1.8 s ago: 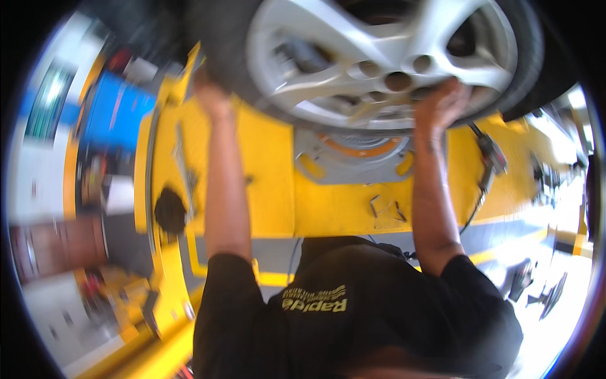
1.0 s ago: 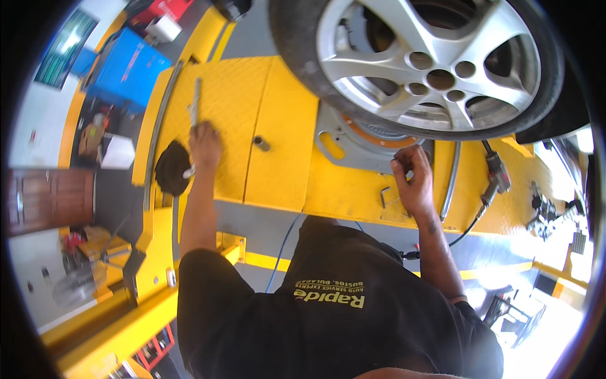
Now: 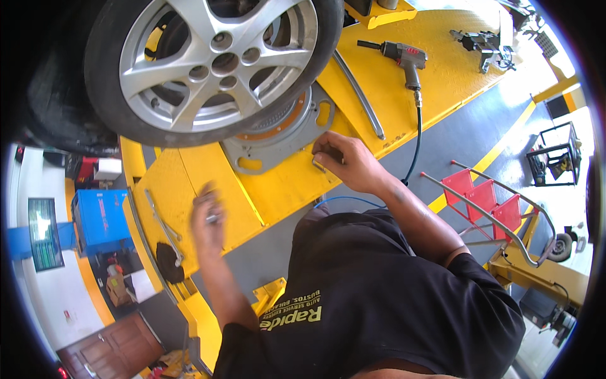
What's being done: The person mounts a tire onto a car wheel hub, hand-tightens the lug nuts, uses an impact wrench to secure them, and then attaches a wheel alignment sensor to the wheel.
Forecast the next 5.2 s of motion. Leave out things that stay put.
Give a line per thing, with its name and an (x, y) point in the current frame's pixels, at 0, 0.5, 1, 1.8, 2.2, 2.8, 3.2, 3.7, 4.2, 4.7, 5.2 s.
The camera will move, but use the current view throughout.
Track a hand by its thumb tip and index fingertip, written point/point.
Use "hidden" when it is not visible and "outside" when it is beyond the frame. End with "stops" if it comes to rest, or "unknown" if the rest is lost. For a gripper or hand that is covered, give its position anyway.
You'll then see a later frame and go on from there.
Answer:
chrome lug nut: (317, 160) hidden hidden (232, 42) (235, 38) (233, 37) (229, 35) (231, 38) (225, 38) hidden hidden
handful of chrome lug nuts: (212, 219) (318, 195) (292, 145) hidden hidden hidden hidden hidden hidden (301, 113) (314, 167)
left hand: (207, 201)/(210, 186) (330, 177)/(341, 177) (292, 120)/(299, 126) (301, 109)/(298, 91) (300, 110)/(297, 90) (299, 111)/(297, 91) (299, 121)/(300, 99) (289, 104)/(292, 91) (297, 123)/(299, 99) (307, 112)/(308, 111) (314, 157)/(323, 161)
right hand: (319, 158)/(318, 152) (342, 192)/(334, 175) (277, 99)/(287, 80) (234, 47)/(242, 42) (233, 46)/(248, 44) (230, 44)/(247, 47) (224, 44)/(239, 45) (229, 48)/(239, 39) (224, 49)/(229, 38) (245, 36)/(258, 29) (252, 32)/(266, 18)

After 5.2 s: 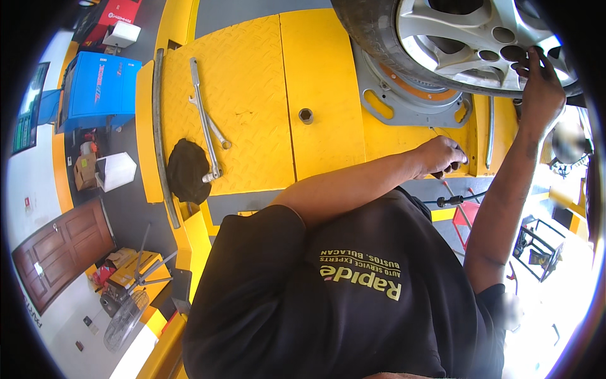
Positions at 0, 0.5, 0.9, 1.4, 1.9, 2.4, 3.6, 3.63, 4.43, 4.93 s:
left hand: (465, 158)/(464, 164) (460, 159)/(457, 161) (519, 39)/(517, 34) unknown
right hand: (525, 48)/(529, 45) (523, 44)/(527, 46) (516, 45)/(525, 45) (518, 39)/(521, 46) (517, 39)/(519, 44) (515, 37)/(517, 46) (517, 40)/(518, 48) (517, 40)/(519, 47) (514, 36)/(517, 44) (513, 35)/(517, 41)

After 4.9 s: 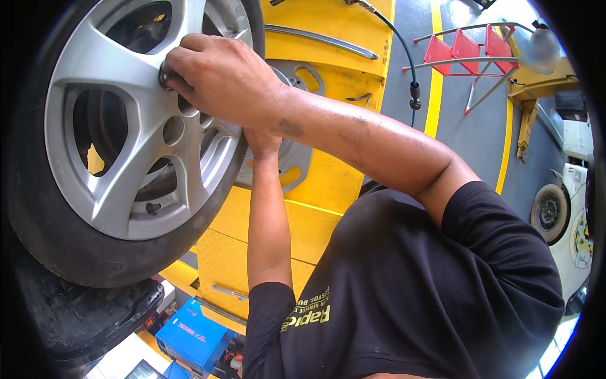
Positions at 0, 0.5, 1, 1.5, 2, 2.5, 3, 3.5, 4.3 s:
chrome lug nut: hidden hidden hidden hidden hidden hidden hidden (260, 107) (219, 125)
left hand: (289, 106)/(260, 87) (289, 104)/(270, 89) (287, 101)/(274, 90) (285, 101)/(276, 91) (286, 102)/(276, 92) (285, 108)/(276, 92) (272, 120)/(275, 112) (265, 110)/(273, 107) (281, 114)/(268, 88)
right hand: (170, 85)/(178, 71) (171, 82)/(185, 69) (168, 82)/(181, 66) (172, 81)/(185, 66) (168, 83)/(179, 68) (166, 85)/(177, 70) (244, 97)/(247, 94) (259, 114)/(254, 102) (217, 136)/(219, 122)

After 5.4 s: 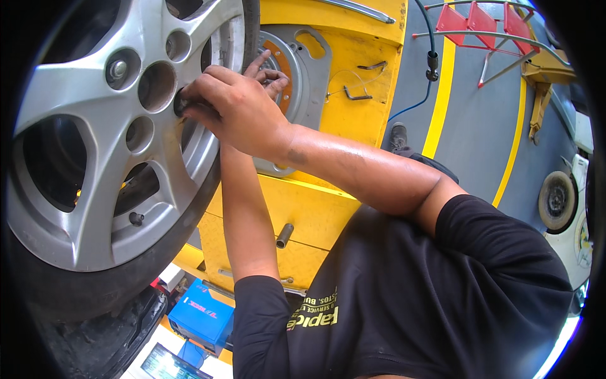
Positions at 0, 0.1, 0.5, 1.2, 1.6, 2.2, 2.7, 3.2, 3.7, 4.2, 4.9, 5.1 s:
left hand: (288, 83)/(269, 52) (288, 82)/(270, 52) (287, 83)/(270, 55) (284, 90)/(287, 68) (288, 85)/(275, 61) (292, 81)/(275, 56) (289, 91)/(288, 68) (283, 82)/(279, 59) (282, 78)/(276, 55) (279, 76)/(272, 52) (276, 72)/(265, 48) (276, 71)/(264, 47)
right hand: (188, 117)/(192, 96) (192, 116)/(194, 97) (189, 114)/(195, 99) (191, 108)/(190, 93) (189, 114)/(196, 98) (186, 108)/(204, 94) (191, 105)/(208, 96) (190, 106)/(206, 91) (193, 103)/(197, 88) (196, 98)/(206, 87) (194, 106)/(197, 91) (191, 107)/(201, 95)

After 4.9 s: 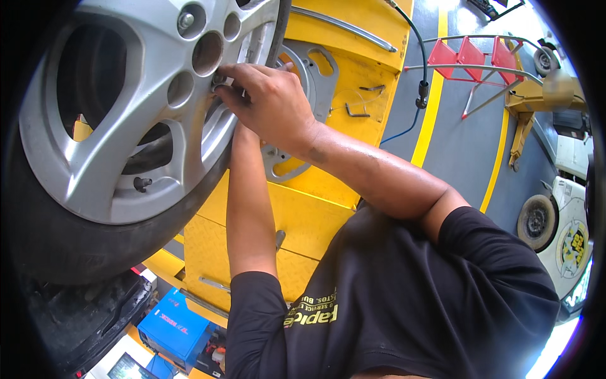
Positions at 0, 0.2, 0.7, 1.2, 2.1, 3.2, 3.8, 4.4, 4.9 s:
left hand: (287, 83)/(280, 60) (287, 82)/(279, 58) (287, 81)/(277, 57) (286, 82)/(275, 57) (289, 84)/(278, 57) (300, 95)/(289, 67) (290, 102)/(293, 73) (291, 94)/(289, 73) (297, 86)/(299, 66)
right hand: (221, 90)/(228, 77) (219, 90)/(230, 82) (224, 93)/(230, 75) (223, 89)/(233, 79) (222, 86)/(231, 79) (214, 84)/(224, 89) (219, 79)/(224, 85) (247, 94)/(248, 109) (317, 93)/(305, 74)

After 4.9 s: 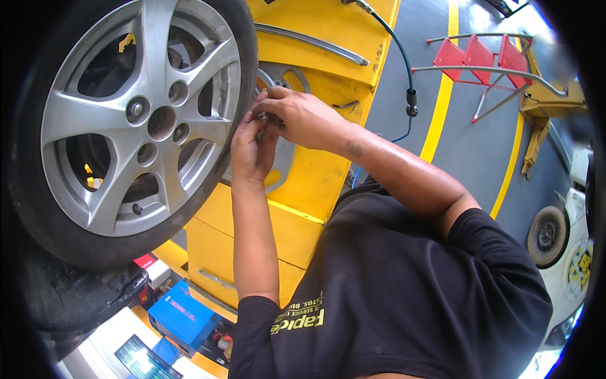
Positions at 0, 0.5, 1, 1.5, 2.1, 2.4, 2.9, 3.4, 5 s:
chrome lug nut: (262, 116) (252, 87) (194, 88) (184, 83) (187, 82) (188, 81) (186, 81) (186, 79) (181, 84)
left hand: (258, 117)/(263, 96) (263, 99)/(260, 93) (263, 96)/(256, 83) (267, 94)/(262, 82) (273, 92)/(270, 83) (278, 91)/(273, 84) (273, 92)/(265, 81) (270, 93)/(258, 79) (264, 91)/(251, 71)
right hand: (272, 125)/(260, 108) (252, 84)/(245, 76) (196, 95)/(194, 79) (189, 92)/(191, 80) (191, 88)/(188, 77) (188, 87)/(192, 77) (188, 92)/(194, 82) (187, 92)/(195, 82) (180, 93)/(192, 80)

